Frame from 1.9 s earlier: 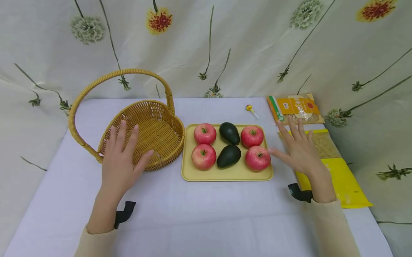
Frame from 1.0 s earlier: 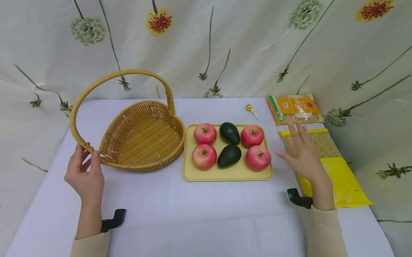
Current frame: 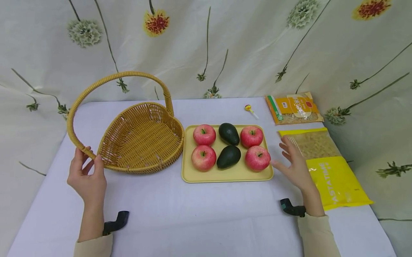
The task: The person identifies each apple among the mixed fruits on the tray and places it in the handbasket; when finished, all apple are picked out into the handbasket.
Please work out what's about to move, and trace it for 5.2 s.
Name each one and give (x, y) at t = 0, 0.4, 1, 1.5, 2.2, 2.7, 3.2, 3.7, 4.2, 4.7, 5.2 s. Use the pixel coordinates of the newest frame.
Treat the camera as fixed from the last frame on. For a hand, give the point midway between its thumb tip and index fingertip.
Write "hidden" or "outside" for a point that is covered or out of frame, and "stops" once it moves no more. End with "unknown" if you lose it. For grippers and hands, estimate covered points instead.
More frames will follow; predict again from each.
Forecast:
red apple: (257, 158) (257, 158) (257, 158) (257, 158) (257, 158) (258, 158) (259, 155) (226, 141) (156, 133) (130, 130) (128, 134)
right hand: (268, 148) (264, 149) (260, 151) (255, 154) (251, 157) (251, 157) (252, 154) (218, 141) (149, 132) (122, 129) (121, 134)

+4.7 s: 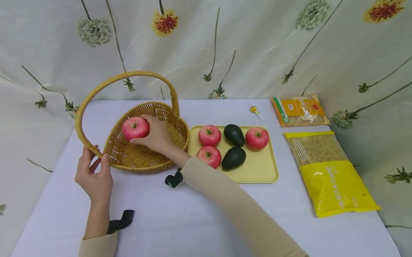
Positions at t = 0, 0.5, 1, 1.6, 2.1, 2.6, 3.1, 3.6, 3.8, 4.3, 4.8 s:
red apple: (136, 129) (134, 133) (132, 137) stops
right hand: (129, 128) (127, 133) (126, 135) (128, 134) (129, 140) (167, 147) (227, 135) (259, 124) (260, 125) (258, 127) (256, 130)

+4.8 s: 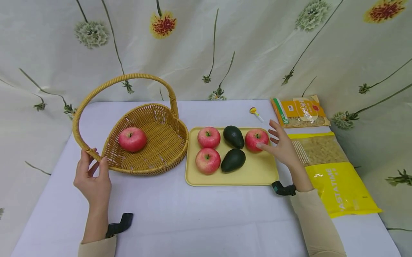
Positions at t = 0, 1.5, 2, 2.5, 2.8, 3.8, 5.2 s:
red apple: (256, 141) (256, 140) (256, 140) (260, 138) (263, 135) (243, 131) (153, 128)
right hand: (255, 131) (250, 137) (249, 137) (252, 134) (256, 131) (236, 128) (146, 124)

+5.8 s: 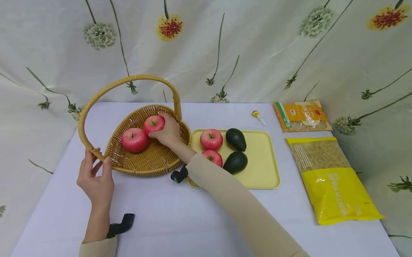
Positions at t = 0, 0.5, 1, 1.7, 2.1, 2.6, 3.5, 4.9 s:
right hand: (147, 123) (149, 124) (149, 123) (143, 122) (152, 133) (202, 138) (218, 144) (208, 154)

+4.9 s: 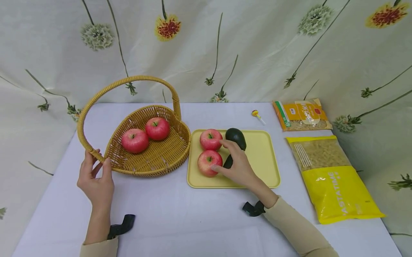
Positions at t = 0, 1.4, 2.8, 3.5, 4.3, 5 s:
red apple with yellowish patch: (210, 163) (210, 163) (212, 159) (222, 138) (183, 137) (148, 146)
right hand: (207, 154) (203, 161) (205, 159) (216, 138) (177, 134) (141, 144)

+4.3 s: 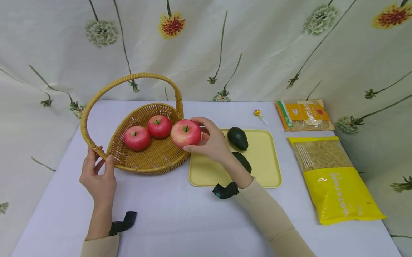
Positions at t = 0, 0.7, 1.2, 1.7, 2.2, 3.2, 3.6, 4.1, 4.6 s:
red apple with yellowish patch: (186, 135) (151, 144) (145, 152) (143, 155) (137, 157) stops
right hand: (180, 133) (144, 142) (138, 151) (136, 153) (136, 153) (145, 148) (163, 141) (193, 131) (212, 121)

